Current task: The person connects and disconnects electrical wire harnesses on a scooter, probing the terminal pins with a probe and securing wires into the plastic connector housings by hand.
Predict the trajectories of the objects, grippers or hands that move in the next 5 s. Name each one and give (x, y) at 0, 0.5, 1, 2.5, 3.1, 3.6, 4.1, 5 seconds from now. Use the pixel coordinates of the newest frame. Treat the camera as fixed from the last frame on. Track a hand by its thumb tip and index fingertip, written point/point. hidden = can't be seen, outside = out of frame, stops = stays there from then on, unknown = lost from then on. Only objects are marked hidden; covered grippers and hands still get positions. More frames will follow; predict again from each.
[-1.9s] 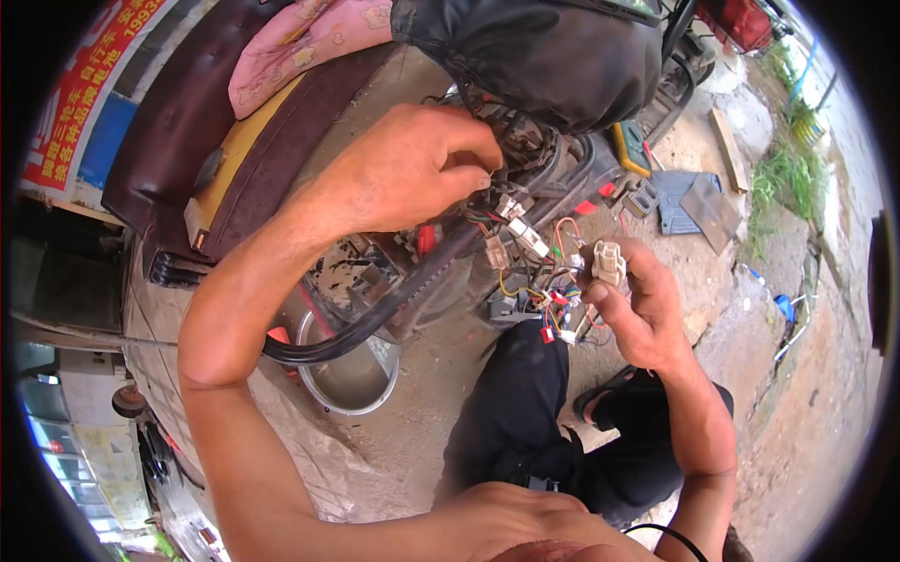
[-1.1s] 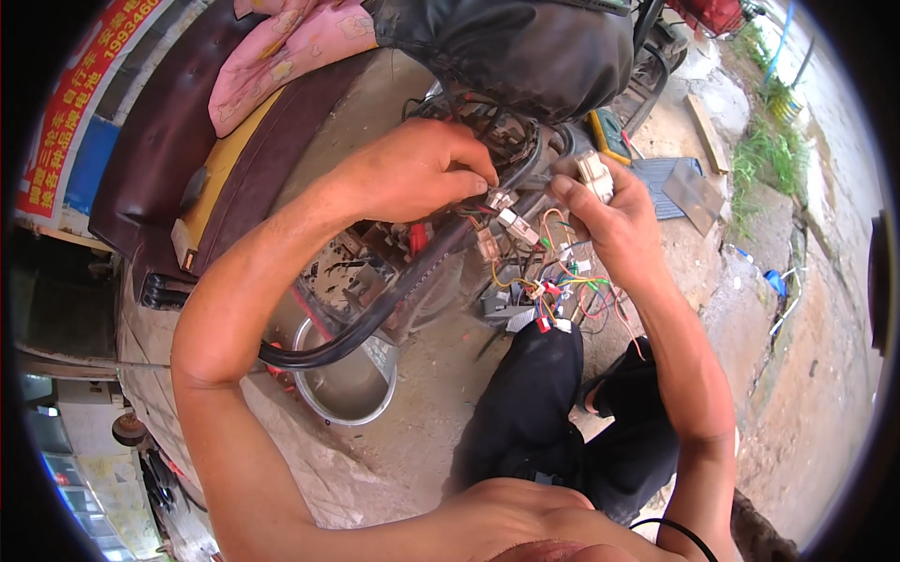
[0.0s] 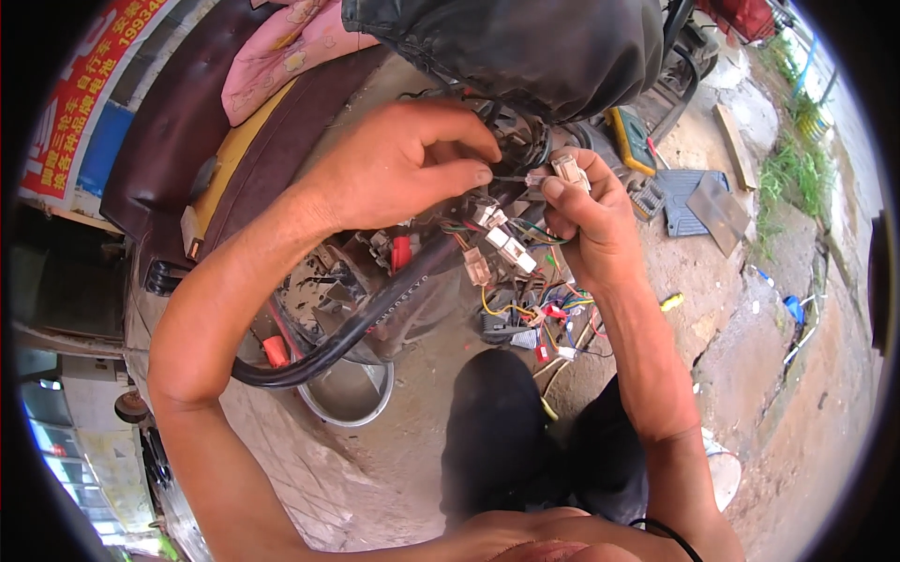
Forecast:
empty white plastic connector housing: (570, 173) (563, 154) (558, 161) hidden hidden hidden hidden hidden
harness wire with metal spade terminal: (532, 180) (523, 152) (515, 167) (501, 151) (473, 141) hidden hidden (495, 163)
left hand: (478, 185)/(484, 173) (500, 159)/(505, 146) (496, 164)/(499, 175) (466, 153)/(468, 150) (433, 150)/(435, 133) (448, 135)/(448, 120) (441, 129)/(440, 114) (482, 166)/(477, 170)
right hand: (550, 182)/(557, 164) (538, 163)/(541, 144) (533, 162)/(536, 141) (571, 140)/(563, 122) (632, 245)/(628, 252) (606, 324)/(610, 323) (602, 334)/(601, 328) (573, 334)/(571, 325)

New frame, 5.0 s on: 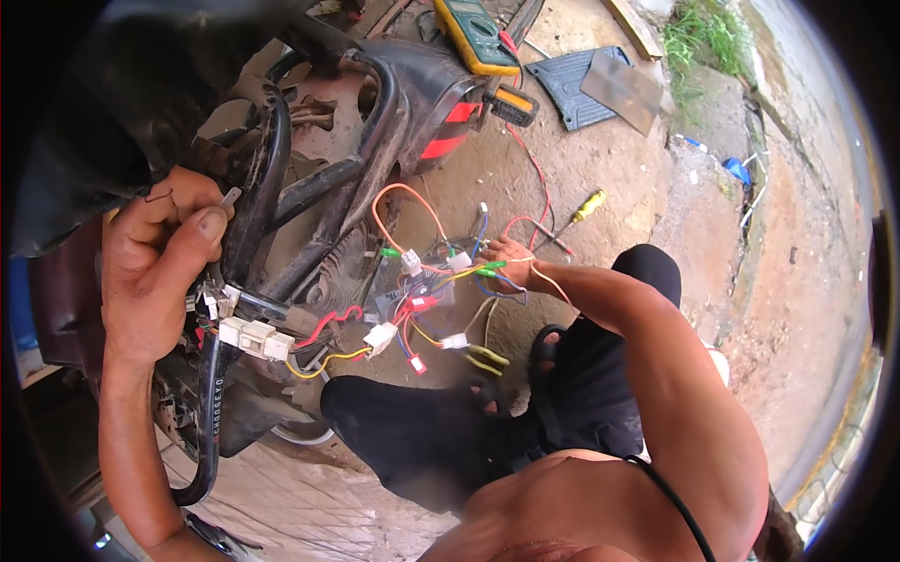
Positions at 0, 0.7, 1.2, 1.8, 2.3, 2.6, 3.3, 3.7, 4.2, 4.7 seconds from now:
harness wire with metal spade terminal: (231, 198) (248, 193) (266, 214) (273, 207) (269, 204) (272, 209) (244, 170) (245, 164) (250, 170) (243, 183)
thin dark metal probe tool: (548, 236) (470, 182) (384, 143) (357, 147) (358, 142) (352, 145) (359, 181) (303, 177) (295, 176) (317, 163)
blue wire with bare tip: (481, 229) (494, 166) (417, 93) (382, 125) (382, 117) (376, 125) (363, 115) (339, 141) (323, 150) (332, 140)
left hand: (211, 218)/(215, 221) (222, 221)/(246, 198) (247, 247)/(246, 229) (247, 240)/(251, 211) (244, 238)/(248, 215) (245, 239)/(246, 217) (215, 190)/(233, 193) (218, 187)/(238, 190) (224, 192)/(244, 192) (215, 196)/(240, 203)
right hand: (489, 276)/(483, 266) (469, 200)/(460, 189) (325, 224)/(320, 205) (287, 203)/(283, 213) (284, 196)/(286, 203) (287, 194)/(286, 207) (314, 150)/(282, 180) (285, 188)/(295, 205) (270, 191)/(289, 189) (274, 185)/(291, 170)

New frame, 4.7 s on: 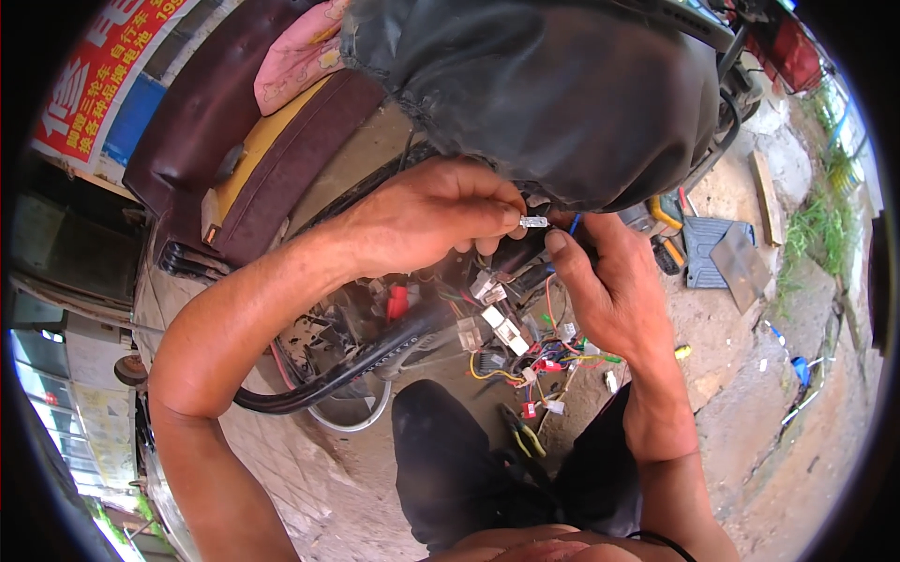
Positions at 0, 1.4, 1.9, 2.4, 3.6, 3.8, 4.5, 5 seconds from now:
harness wire with metal spade terminal: (534, 222) (538, 233) (543, 223) (541, 202) (537, 203) (536, 204) (539, 206) (542, 211)
blue wire with bare tip: (574, 225) (575, 229) (579, 226) (570, 224) (572, 221) (571, 222) (649, 236) (650, 225)
left hand: (515, 217)/(516, 230) (520, 228)/(517, 243) (522, 218)/(517, 234) (523, 211)/(534, 216) (523, 216)/(523, 227) (521, 217)/(521, 229) (524, 215)/(525, 225) (523, 231)/(529, 226)
right hand: (560, 241)/(566, 236) (550, 245)/(545, 222) (554, 241)/(553, 217) (547, 234)/(551, 217) (552, 230)/(559, 204) (552, 228)/(561, 205) (554, 225)/(564, 205) (546, 227)/(552, 217)

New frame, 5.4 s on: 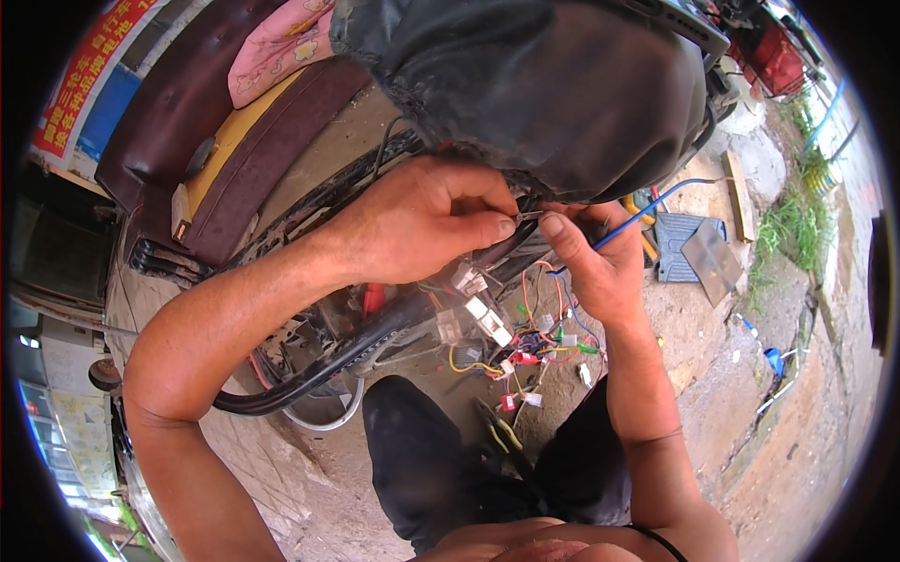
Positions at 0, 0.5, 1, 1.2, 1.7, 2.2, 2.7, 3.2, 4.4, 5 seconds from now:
empty white plastic connector housing: hidden hidden hidden hidden hidden hidden hidden hidden (605, 259) (566, 213)
white connector with short blue, green and yellow wires: hidden hidden hidden hidden hidden hidden hidden hidden (614, 298) (580, 251)
harness wire with metal spade terminal: (527, 216) (514, 207) (502, 198) (500, 192) (501, 201) (499, 199) (498, 198) (526, 210) hidden (488, 147)
thin dark metal probe tool: hidden hidden (634, 339) (633, 344) (610, 345) hidden hidden hidden (630, 391) (611, 350)
blue wire with bare tip: (631, 219) (635, 217) (644, 282) (642, 287) (623, 305) (590, 320) (590, 320) (590, 320) hidden hidden
left hand: (501, 230)/(506, 222) (499, 230)/(506, 220) (467, 207)/(475, 193) (463, 204)/(469, 189) (464, 211)/(473, 200) (461, 209)/(467, 194) (461, 206)/(469, 191) (488, 224)/(497, 210) (491, 237)/(502, 234) (466, 171)/(479, 170)
right hand: (546, 217)/(545, 217) (582, 238)/(587, 251) (607, 284)/(607, 301) (603, 295)/(607, 307) (600, 301)/(597, 318) (585, 323)/(605, 339) (590, 367)/(596, 366) (594, 341)/(608, 340) (622, 277)/(601, 282) (595, 225)/(568, 236)

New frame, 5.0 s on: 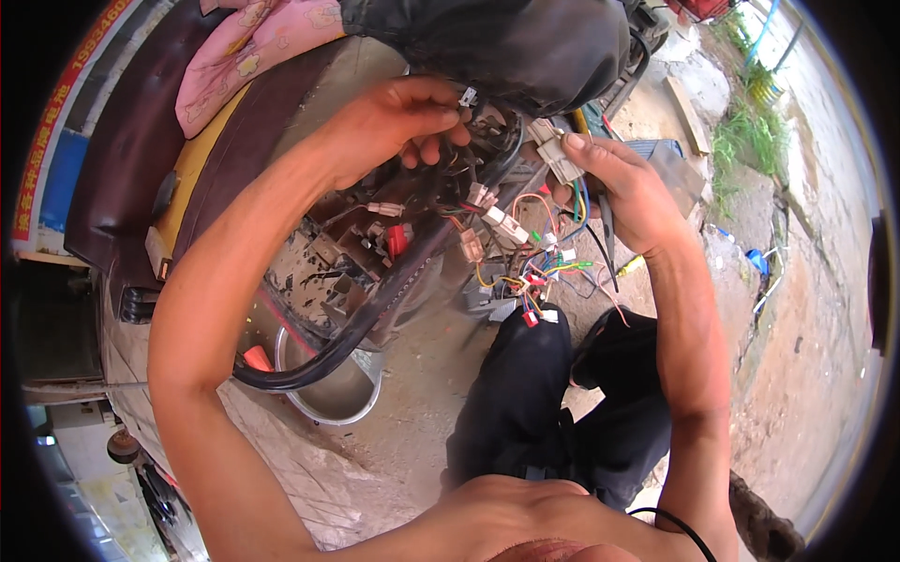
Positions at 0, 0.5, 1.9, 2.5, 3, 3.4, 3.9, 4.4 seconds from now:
empty white plastic connector housing: (543, 133) (526, 147) (519, 182) (511, 162) (503, 165) (501, 162) (510, 154) (516, 157)
white connector with short blue, green and yellow wires: (561, 160) (545, 172) (533, 199) (527, 187) (517, 189) (516, 188) (516, 181) (525, 176)
harness wire with metal spade terminal: (468, 97) (502, 136) hidden hidden hidden hidden hidden hidden
thin dark metal probe tool: (607, 232) (600, 221) (576, 174) hidden hidden hidden hidden hidden
left hand: (455, 118)/(463, 118) (478, 147)/(486, 146) (491, 179)/(502, 168) (489, 177)/(503, 149) (488, 180)/(501, 142) (493, 178)/(501, 142) (493, 168)/(513, 126) (491, 176)/(514, 135)
right hand: (568, 136)/(547, 153) (558, 155)/(537, 164) (535, 188)/(527, 185) (518, 210)/(535, 165) (513, 213)/(529, 166) (511, 215)/(522, 173) (525, 171)/(521, 202) (529, 182)/(519, 203)

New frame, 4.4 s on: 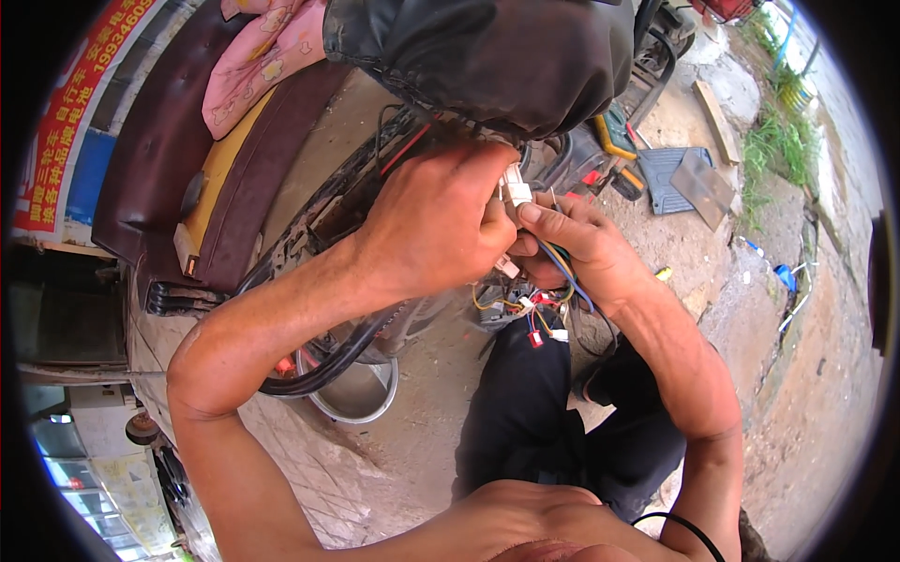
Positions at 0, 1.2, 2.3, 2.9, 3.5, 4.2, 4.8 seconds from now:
empty white plastic connector housing: (512, 180) (511, 215) (507, 217) (500, 187) (517, 196) (537, 180) (534, 183)
white connector with short blue, green and yellow wires: (520, 201) (539, 232) (540, 231) (593, 224) (592, 187) (585, 177) (581, 179)
left hand: (486, 200)/(510, 156) (495, 231)/(509, 207) (488, 226)/(493, 211) (479, 194)/(486, 183) (498, 209)/(505, 188) (496, 201)/(498, 171) (490, 189)/(500, 181)
right hand: (524, 207)/(515, 228) (547, 206)/(530, 252) (531, 254)/(546, 235) (585, 244)/(596, 236) (548, 227)/(567, 206) (550, 199)/(552, 181) (549, 197)/(550, 185)

